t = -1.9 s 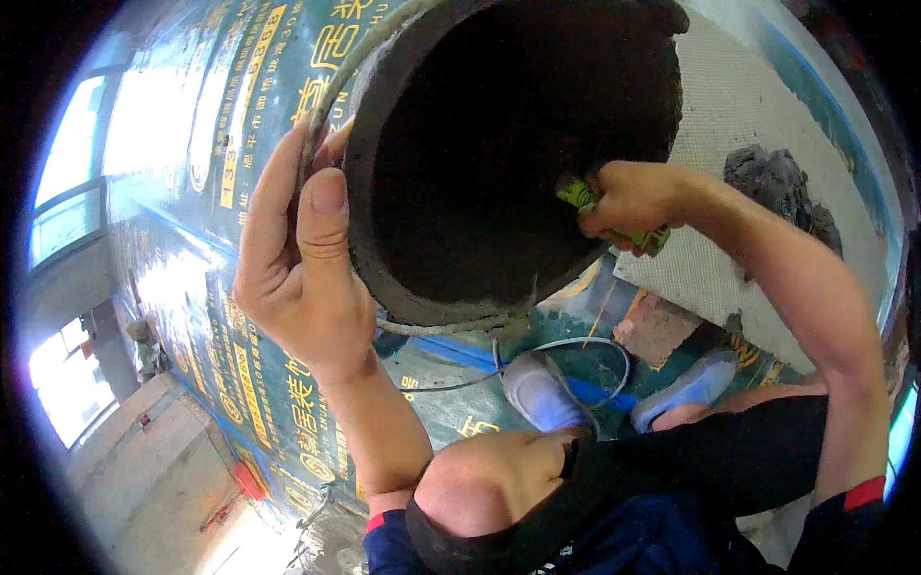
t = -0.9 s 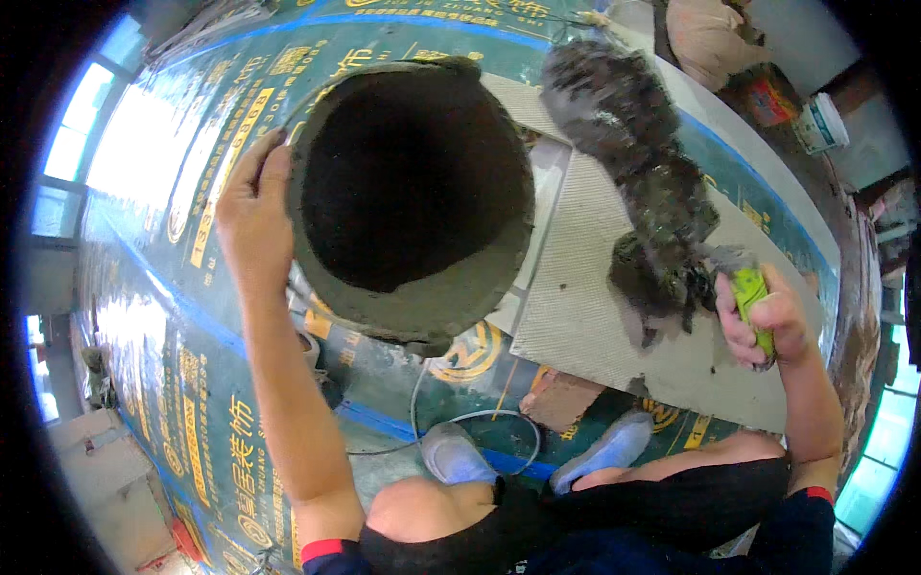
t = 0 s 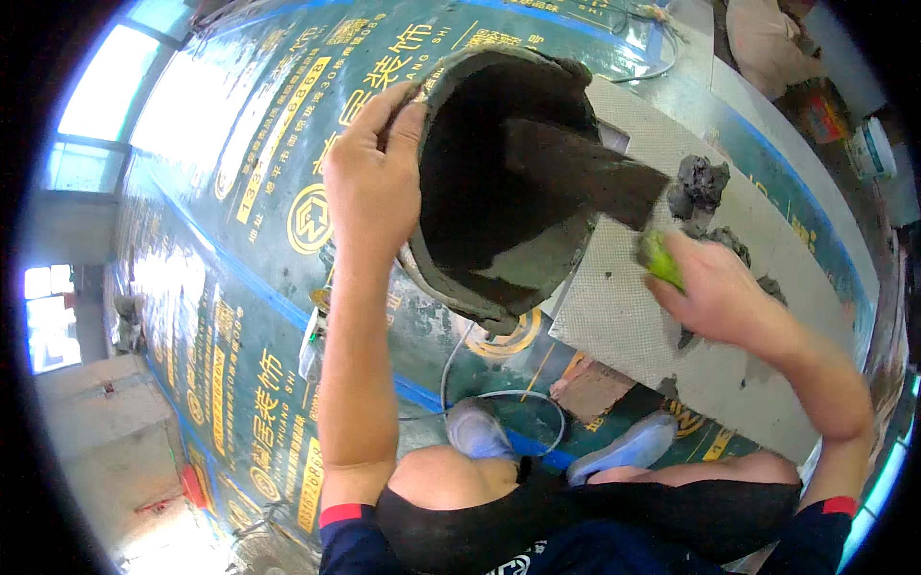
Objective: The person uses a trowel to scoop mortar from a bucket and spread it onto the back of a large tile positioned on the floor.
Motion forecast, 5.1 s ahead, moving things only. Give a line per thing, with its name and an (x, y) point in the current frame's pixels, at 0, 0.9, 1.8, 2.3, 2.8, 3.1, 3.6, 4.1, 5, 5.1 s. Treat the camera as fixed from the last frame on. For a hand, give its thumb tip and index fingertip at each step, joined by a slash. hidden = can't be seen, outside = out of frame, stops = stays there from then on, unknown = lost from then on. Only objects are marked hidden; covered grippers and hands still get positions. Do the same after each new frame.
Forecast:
mortar-coated bucket: (497, 187) (471, 214) (450, 158) (445, 151) (459, 139) (449, 137) (458, 130) (441, 137) (462, 144) (467, 139)
trowel with green handle: (622, 198) (477, 282) (624, 104) (616, 156) (544, 261) (600, 164) (582, 196) (634, 181) (630, 151) (629, 199)
left hand: (416, 104)/(409, 89) (351, 203)/(335, 177) (321, 88)/(323, 79) (327, 66)/(331, 60) (337, 61)/(335, 54) (316, 78)/(314, 70) (320, 70)/(314, 64) (305, 85)/(304, 77) (338, 64)/(336, 54) (330, 65)/(330, 58)
right hand: (658, 279)/(672, 254) (474, 267)/(484, 301) (659, 181)/(671, 163) (659, 226)/(665, 220) (595, 333)/(604, 329) (625, 264)/(631, 250) (611, 246)/(612, 229) (637, 273)/(644, 251) (665, 201)/(680, 197) (654, 242)/(663, 244)

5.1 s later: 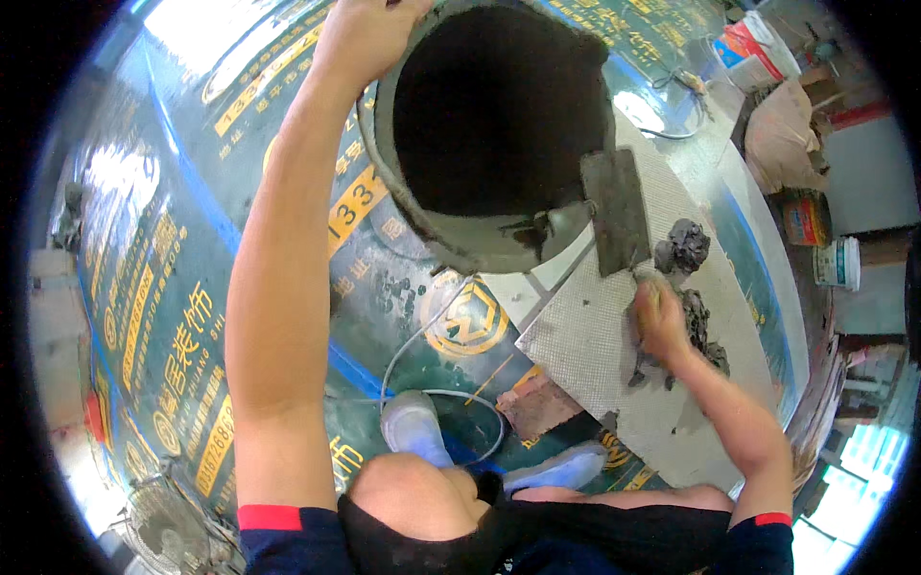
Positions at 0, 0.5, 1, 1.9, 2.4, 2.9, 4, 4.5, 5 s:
mortar-coated bucket: (494, 132) (513, 146) (545, 164) (428, 128) (335, 93) stops
trowel with green handle: (626, 241) (635, 195) (594, 313) (707, 177) (692, 167) (654, 179) (574, 178) (674, 258) (618, 178)
left hand: outside (460, 4)/outside (520, 23)/(516, 16) (298, 51)/(294, 51) (210, 134)/(222, 127) (405, 220)/(399, 211) (409, 223)/(399, 204) stops
right hand: (640, 287)/(642, 290) (662, 243)/(675, 256) (625, 280)/(636, 329) (745, 229)/(716, 242) (664, 217)/(677, 210) (674, 183)/(664, 207) (597, 178)/(593, 205) (682, 261)/(665, 276) (614, 175)/(596, 194)

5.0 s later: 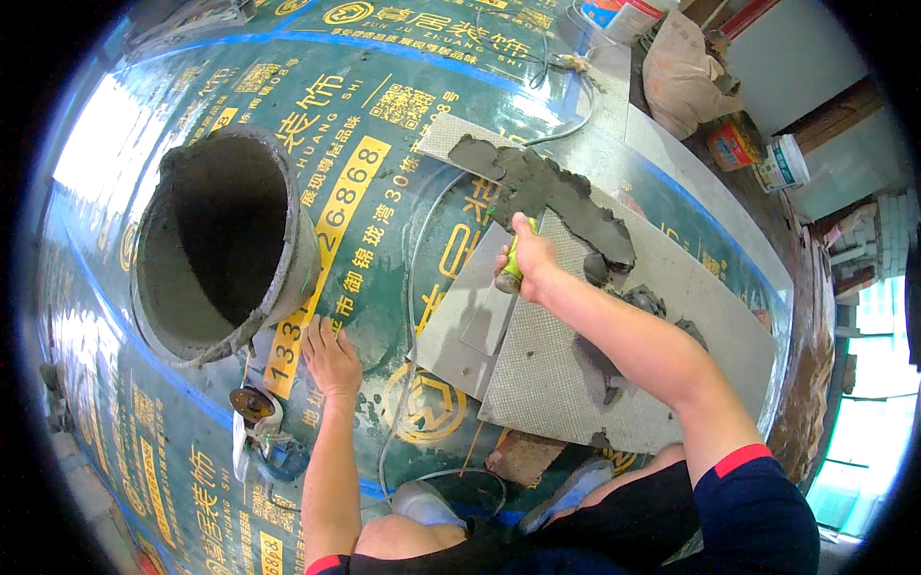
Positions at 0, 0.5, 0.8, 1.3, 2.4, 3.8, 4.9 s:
trowel with green handle: (524, 213) (445, 227) (539, 172) (595, 180) (467, 203) (666, 248) (664, 397)
right hand: (518, 212)/(508, 237) (459, 231)/(467, 257) (552, 192)/(568, 203) (612, 195)/(619, 206) (490, 216)/(500, 218) (682, 266)/(684, 268) (684, 403)/(671, 428)

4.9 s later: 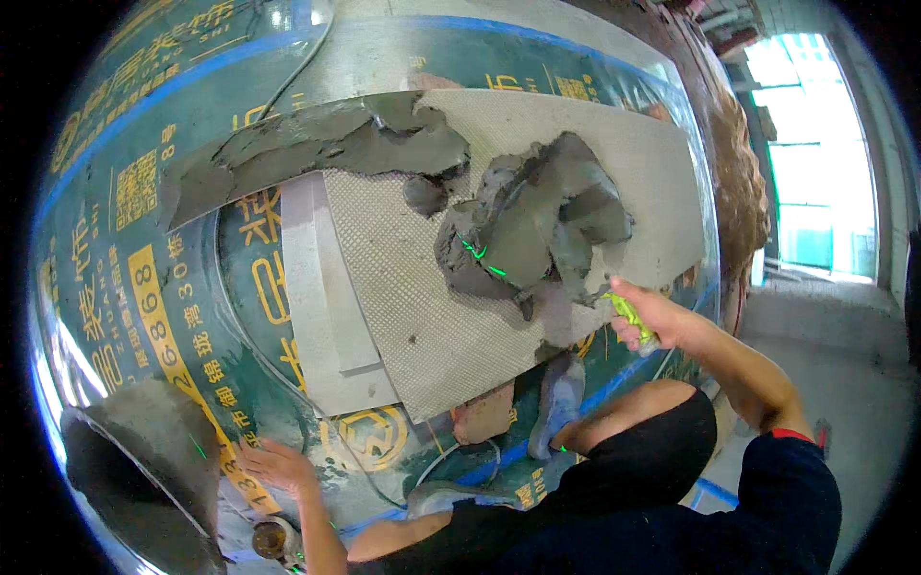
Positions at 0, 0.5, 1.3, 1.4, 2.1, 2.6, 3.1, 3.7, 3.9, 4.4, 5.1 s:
trowel with green handle: (587, 282) (582, 288) (648, 273) (643, 273) (651, 284) (548, 353) (597, 321) (590, 336) (574, 335) (618, 344) (612, 343)
right hand: (615, 279)/(614, 311) (599, 316)/(616, 311) (651, 290)/(656, 298) (652, 282)/(646, 301) (656, 300)/(650, 309) (579, 375)/(574, 372) (618, 347)/(609, 349) (610, 358)/(612, 344) (604, 345)/(605, 333) (623, 375)/(624, 357) (622, 355)/(609, 373)

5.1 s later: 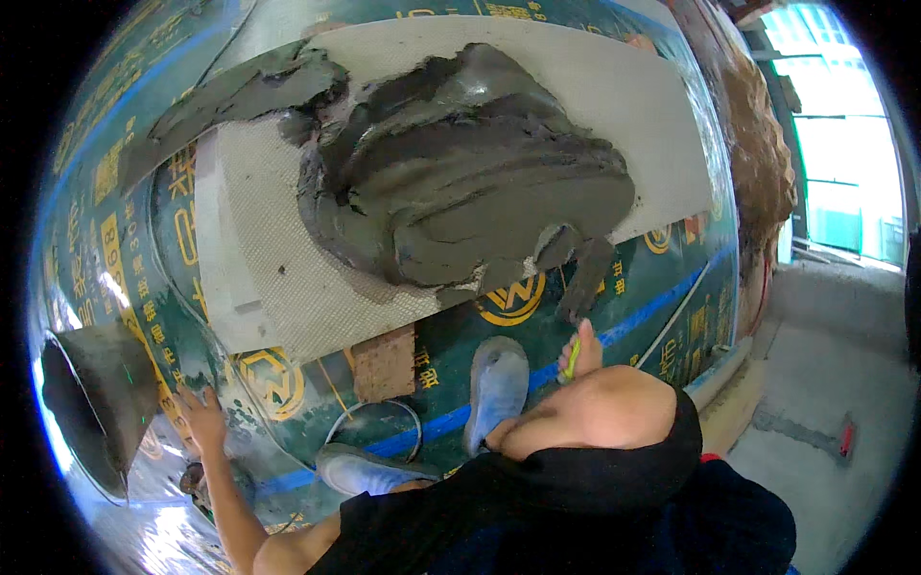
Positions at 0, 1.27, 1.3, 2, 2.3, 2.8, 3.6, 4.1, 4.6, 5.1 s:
trowel with green handle: (581, 302) (409, 306) (408, 306) (361, 319) (377, 360) (440, 152) (331, 219) (391, 99) (495, 87) (409, 167)
right hand: (594, 318)/(578, 340) (452, 327)/(475, 328) (451, 331)/(473, 328) (409, 351)/(427, 321) (434, 377)/(446, 349) (462, 189)/(495, 169) (354, 224)/(390, 238) (403, 93)/(420, 133) (499, 103)/(526, 125) (434, 169)/(462, 198)

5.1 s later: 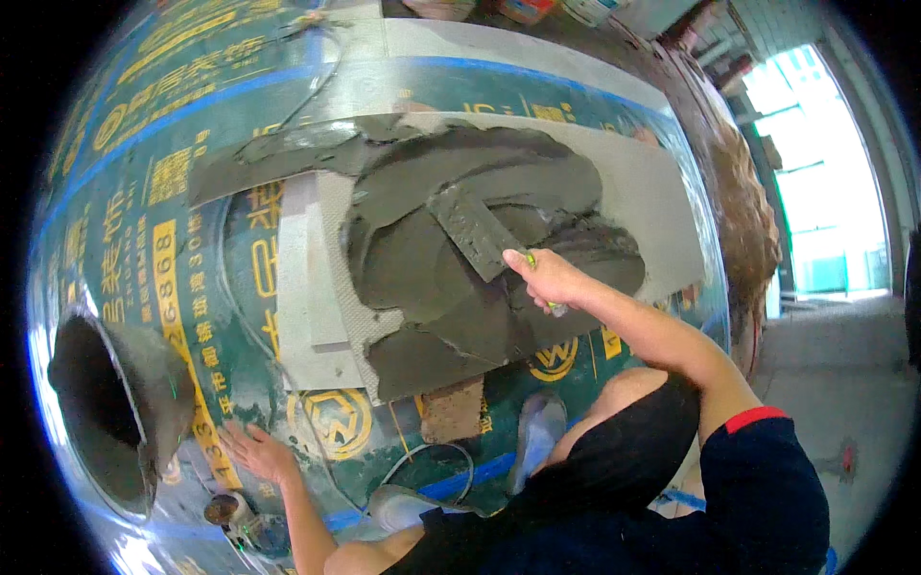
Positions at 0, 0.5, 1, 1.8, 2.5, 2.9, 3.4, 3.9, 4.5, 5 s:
trowel with green handle: (489, 244) (625, 233) (451, 332) (458, 274) (414, 209) (427, 228) (501, 186) (498, 125) (551, 174) (614, 192)
right hand: (514, 249)/(526, 274) (632, 233)/(624, 259) (489, 346)/(506, 342) (485, 306)/(507, 292) (446, 229)/(466, 215) (451, 242)/(470, 240) (520, 182)/(519, 211) (505, 132)/(520, 149) (573, 189)/(583, 198) (623, 206)/(630, 214)

